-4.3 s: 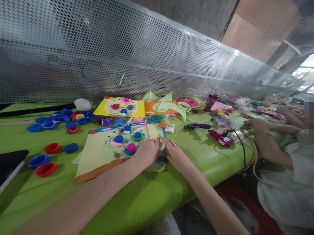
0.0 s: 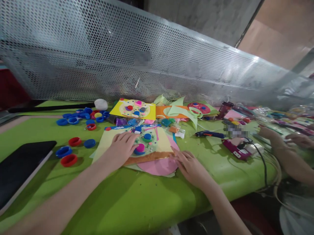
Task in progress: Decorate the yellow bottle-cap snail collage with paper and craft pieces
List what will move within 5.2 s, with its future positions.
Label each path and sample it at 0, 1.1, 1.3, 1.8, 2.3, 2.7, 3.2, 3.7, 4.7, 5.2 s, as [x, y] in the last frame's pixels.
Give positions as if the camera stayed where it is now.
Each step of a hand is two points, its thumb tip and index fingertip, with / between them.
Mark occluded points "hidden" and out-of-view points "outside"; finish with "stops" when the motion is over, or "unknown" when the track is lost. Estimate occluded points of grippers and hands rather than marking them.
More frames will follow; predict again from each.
left hand: [136, 143]/[138, 137] [127, 139]/[126, 130] stops
right hand: [177, 160]/[169, 148] [176, 153]/[168, 140] [170, 158]/[159, 145] [171, 163]/[160, 158] [177, 160]/[164, 152] [182, 157]/[172, 145] [178, 160]/[164, 152] [177, 160]/[164, 151] [175, 161]/[171, 144] [178, 159]/[173, 143]

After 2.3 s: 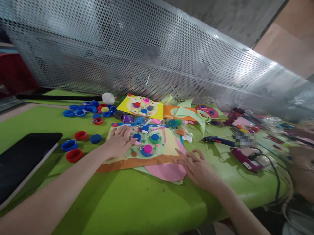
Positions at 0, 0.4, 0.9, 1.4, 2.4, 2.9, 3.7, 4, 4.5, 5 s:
left hand: [135, 137]/[133, 128] [134, 137]/[133, 128] [135, 137]/[133, 128] [135, 137]/[133, 128] [135, 137]/[133, 128] [135, 137]/[133, 127] [135, 137]/[133, 127] [134, 137]/[133, 127] [140, 139]/[139, 124] [179, 151]/[186, 143]
right hand: [185, 165]/[172, 155] [191, 163]/[181, 149] [186, 166]/[172, 156] [185, 166]/[172, 154] [183, 166]/[181, 148] [186, 165]/[182, 148] [185, 170]/[182, 151] [186, 169]/[187, 149] [184, 165]/[187, 144] [183, 166]/[188, 143]

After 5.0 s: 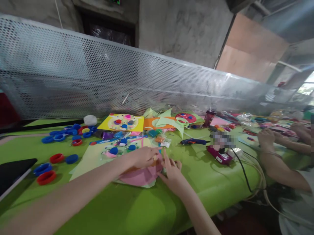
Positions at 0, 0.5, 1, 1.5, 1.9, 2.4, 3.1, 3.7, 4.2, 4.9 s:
small plastic bag of brown clay: [160, 139] [160, 139] [160, 139] [160, 139] [160, 139] [160, 139] [161, 136] [138, 155] [138, 166] [135, 158]
left hand: [154, 157]/[162, 149] [159, 154]/[159, 158] [155, 154]/[158, 155] [157, 148]/[161, 147] [158, 145]/[161, 142] [133, 155]/[138, 154] [133, 162]/[136, 162] [137, 156]/[134, 165] [139, 161]/[129, 171] [136, 162]/[136, 146]
right hand: [160, 171]/[161, 148] [161, 174]/[160, 149] [156, 169]/[159, 146] [154, 167]/[161, 148] [152, 165]/[164, 147] [151, 166]/[150, 148] [154, 136]/[155, 133] [141, 146]/[143, 145] [137, 160]/[144, 164] [141, 149]/[140, 149]

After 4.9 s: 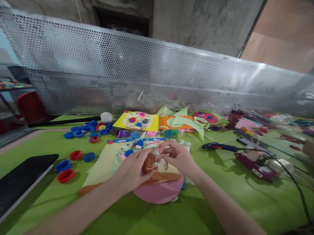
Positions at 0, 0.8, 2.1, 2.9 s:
small plastic bag of brown clay: [153, 162] [152, 157] [185, 136] [185, 136]
left hand: [154, 168]/[154, 149] [150, 162]/[151, 149] [131, 160]/[134, 151] [112, 149]/[112, 138]
right hand: [161, 155]/[160, 154] [168, 146]/[165, 146] [161, 168]/[158, 168] [176, 186]/[156, 173]

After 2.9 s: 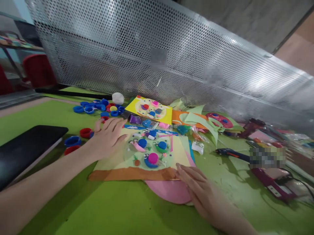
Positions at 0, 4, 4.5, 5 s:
pale yellow snail collage sheet: [143, 152] [154, 155] stops
right hand: [193, 187]/[175, 169] [195, 188]/[185, 162] [186, 183]/[177, 164] [185, 183]/[178, 159]

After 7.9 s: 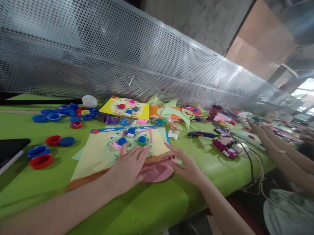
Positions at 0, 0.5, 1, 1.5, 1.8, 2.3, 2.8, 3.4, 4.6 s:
left hand: [148, 166]/[149, 149] [153, 184]/[150, 161] [153, 181]/[150, 162] [153, 182]/[150, 163] [154, 184]/[150, 163] [155, 184]/[151, 163] [155, 185]/[150, 163] [155, 185]/[150, 162] [155, 188]/[150, 163]
right hand: [168, 163]/[163, 145] [161, 166]/[154, 150] [157, 159]/[154, 141] [164, 166]/[155, 156] [167, 164]/[160, 149] [167, 166]/[157, 149] [170, 162]/[157, 150] [172, 162]/[161, 145] [174, 163]/[158, 151]

